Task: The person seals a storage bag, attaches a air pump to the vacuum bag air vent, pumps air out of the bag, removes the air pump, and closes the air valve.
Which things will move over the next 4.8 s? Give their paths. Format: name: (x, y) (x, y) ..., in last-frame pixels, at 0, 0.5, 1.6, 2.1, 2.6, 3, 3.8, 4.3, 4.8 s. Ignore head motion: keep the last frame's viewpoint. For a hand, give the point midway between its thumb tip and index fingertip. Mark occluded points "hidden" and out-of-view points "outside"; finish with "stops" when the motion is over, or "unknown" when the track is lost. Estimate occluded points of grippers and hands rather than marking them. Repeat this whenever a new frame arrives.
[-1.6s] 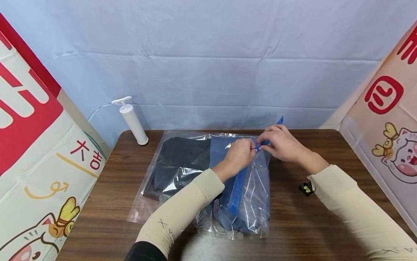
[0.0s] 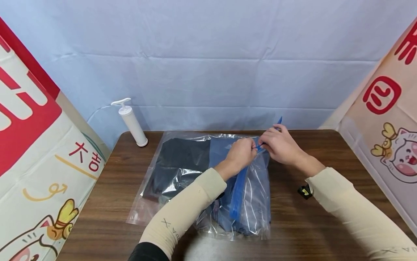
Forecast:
left hand: (258, 150) (260, 151) (263, 149) (263, 148) (262, 148) (262, 148) (264, 147) (262, 147) (266, 146)
right hand: (265, 145) (264, 145) (268, 144) (269, 143) (269, 143) (266, 143) (269, 141) (273, 140) (273, 140)

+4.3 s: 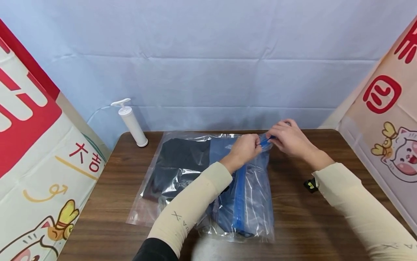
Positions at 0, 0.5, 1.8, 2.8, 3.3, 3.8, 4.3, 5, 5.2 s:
right hand: (273, 140) (273, 140) (276, 137) (278, 136) (274, 140) (274, 143) (277, 139) (279, 137) (281, 137)

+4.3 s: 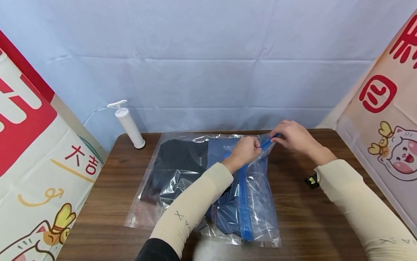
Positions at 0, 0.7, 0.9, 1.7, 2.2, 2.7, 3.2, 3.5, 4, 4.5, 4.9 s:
right hand: (275, 139) (277, 138) (279, 137) (279, 137) (281, 135) (279, 134) (284, 133) (285, 132) (285, 133) (282, 138) (276, 141)

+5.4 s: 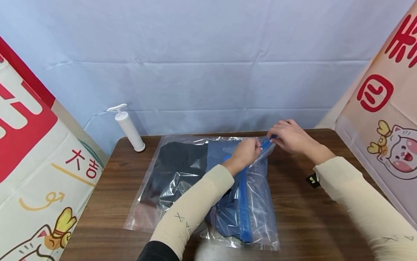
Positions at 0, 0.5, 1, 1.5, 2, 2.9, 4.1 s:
clear vacuum storage bag with clothes: (205, 188) (205, 189) (205, 189) (206, 189) (206, 190) (206, 189) (215, 189)
left hand: (264, 150) (262, 152) (262, 153) (258, 156) (259, 159) (260, 158) (269, 151)
right hand: (274, 141) (273, 142) (273, 140) (272, 141) (273, 141) (275, 138) (291, 136)

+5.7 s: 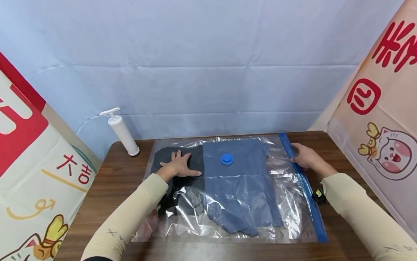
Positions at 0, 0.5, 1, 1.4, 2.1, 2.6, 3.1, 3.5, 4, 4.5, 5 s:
left hand: (200, 162) (200, 163) (202, 150) (220, 152) (228, 159) (228, 160) unknown
right hand: (296, 152) (295, 155) (288, 151) (247, 146) (231, 156) stops

